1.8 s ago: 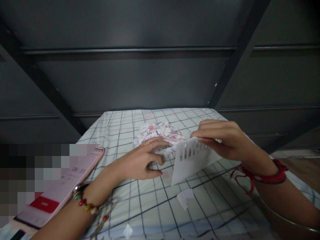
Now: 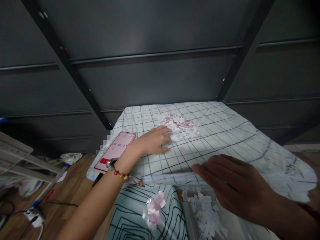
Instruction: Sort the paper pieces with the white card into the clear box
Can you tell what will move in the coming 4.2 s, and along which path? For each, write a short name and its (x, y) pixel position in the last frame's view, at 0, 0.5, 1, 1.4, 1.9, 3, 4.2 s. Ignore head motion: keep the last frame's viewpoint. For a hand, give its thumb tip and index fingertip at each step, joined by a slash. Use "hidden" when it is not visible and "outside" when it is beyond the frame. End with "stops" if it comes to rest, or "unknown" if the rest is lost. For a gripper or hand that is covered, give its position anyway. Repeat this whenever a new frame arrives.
white slotted plastic card: (202, 149) (200, 138) (204, 148) (198, 136) (198, 137) (204, 156) (189, 137)
left hand: (168, 150)/(170, 145) (159, 159)/(162, 151) (167, 161)/(169, 148) (167, 163)/(169, 149) (167, 162)/(169, 149) (166, 166)/(167, 151) (169, 146)/(170, 128)
right hand: (213, 174)/(193, 174) (221, 136)/(209, 134) (227, 142)/(212, 140) (222, 133)/(209, 131) (222, 134)/(208, 132) (228, 158)/(213, 151) (214, 132)/(199, 132)

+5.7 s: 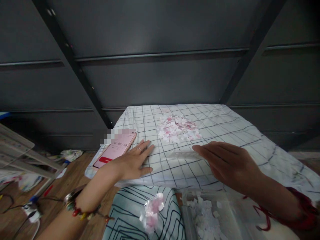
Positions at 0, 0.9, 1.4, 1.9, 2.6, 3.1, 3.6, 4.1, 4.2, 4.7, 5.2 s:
white slotted plastic card: (185, 155) (201, 120) (201, 117) (203, 122) (202, 122) (202, 124) (202, 125) (204, 124) (204, 125) (205, 125) (211, 124)
left hand: (150, 169)/(152, 147) (170, 146)/(167, 127) (181, 142)/(182, 120) (181, 143)/(183, 122) (181, 142)/(184, 123) (181, 142)/(183, 124) stops
right hand: (211, 153)/(194, 152) (218, 111)/(207, 110) (216, 108)/(206, 107) (220, 114)/(210, 114) (221, 115)/(210, 115) (221, 116)/(210, 117) (220, 116)/(209, 118) (223, 116)/(213, 118) (223, 116)/(213, 119) (223, 117)/(213, 120) (228, 115)/(219, 118)

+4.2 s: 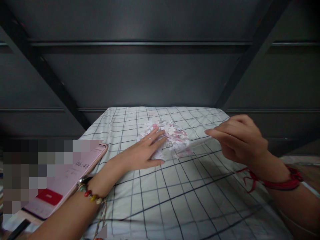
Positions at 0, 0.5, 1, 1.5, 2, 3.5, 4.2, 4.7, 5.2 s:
white slotted plastic card: (195, 144) (197, 145) (205, 143) (191, 147) (191, 149) (201, 145) (211, 138) (226, 144) (228, 151)
right hand: (221, 133)/(207, 137) (222, 134)/(208, 139) (229, 132)/(216, 137) (213, 139)/(199, 143) (212, 142)/(199, 146) (225, 136)/(210, 138) (234, 129)/(219, 128) (237, 128)/(230, 128) (235, 131)/(228, 132)

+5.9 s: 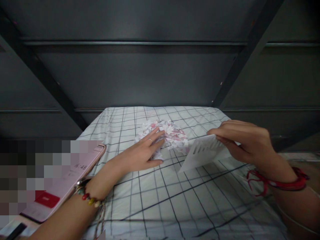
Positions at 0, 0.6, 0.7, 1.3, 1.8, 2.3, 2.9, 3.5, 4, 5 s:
white slotted plastic card: (203, 153) (205, 135) (208, 134) (217, 139) (218, 144) (217, 140) (215, 139) (210, 136) (209, 136) (211, 147)
small pink paper scrap: hidden hidden hidden (186, 154) (188, 160) (187, 161) (187, 161) (187, 161) (187, 161) (188, 168)
right hand: (220, 136)/(210, 140) (225, 127)/(215, 126) (227, 125)/(218, 124) (232, 125)/(225, 125) (229, 128)/(224, 128) (231, 125)/(224, 124) (229, 125)/(223, 124) (228, 124)/(219, 125) (227, 125)/(219, 125) (223, 131)/(216, 132)

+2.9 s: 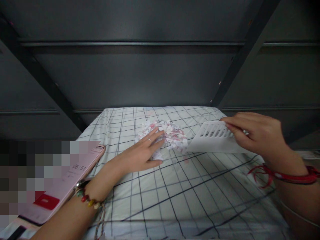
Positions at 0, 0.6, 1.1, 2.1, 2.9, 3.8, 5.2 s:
white slotted plastic card: (214, 138) (209, 136) (208, 136) (209, 146) (201, 145) (200, 136) (196, 142)
small pink paper scrap: (186, 161) (186, 161) (186, 161) (188, 168) (188, 170) stops
right hand: (228, 124)/(221, 123) (226, 124)/(217, 124) (225, 124)/(218, 124) (221, 130)/(215, 131) (220, 135)/(209, 138) (223, 132)/(208, 130) (221, 135)/(206, 136)

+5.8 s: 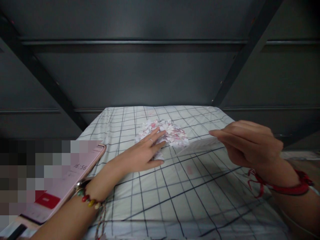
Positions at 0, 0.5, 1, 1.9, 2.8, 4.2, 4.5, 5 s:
white slotted plastic card: (199, 145) (197, 146) (203, 141) (212, 133) (208, 139) (160, 212) outside outside
left hand: (163, 163)/(167, 144) (162, 164)/(168, 145) (162, 168)/(168, 145) (163, 165)/(169, 145) (161, 176)/(172, 148) (106, 238)/(115, 185) outside/(106, 187) outside/(101, 185)

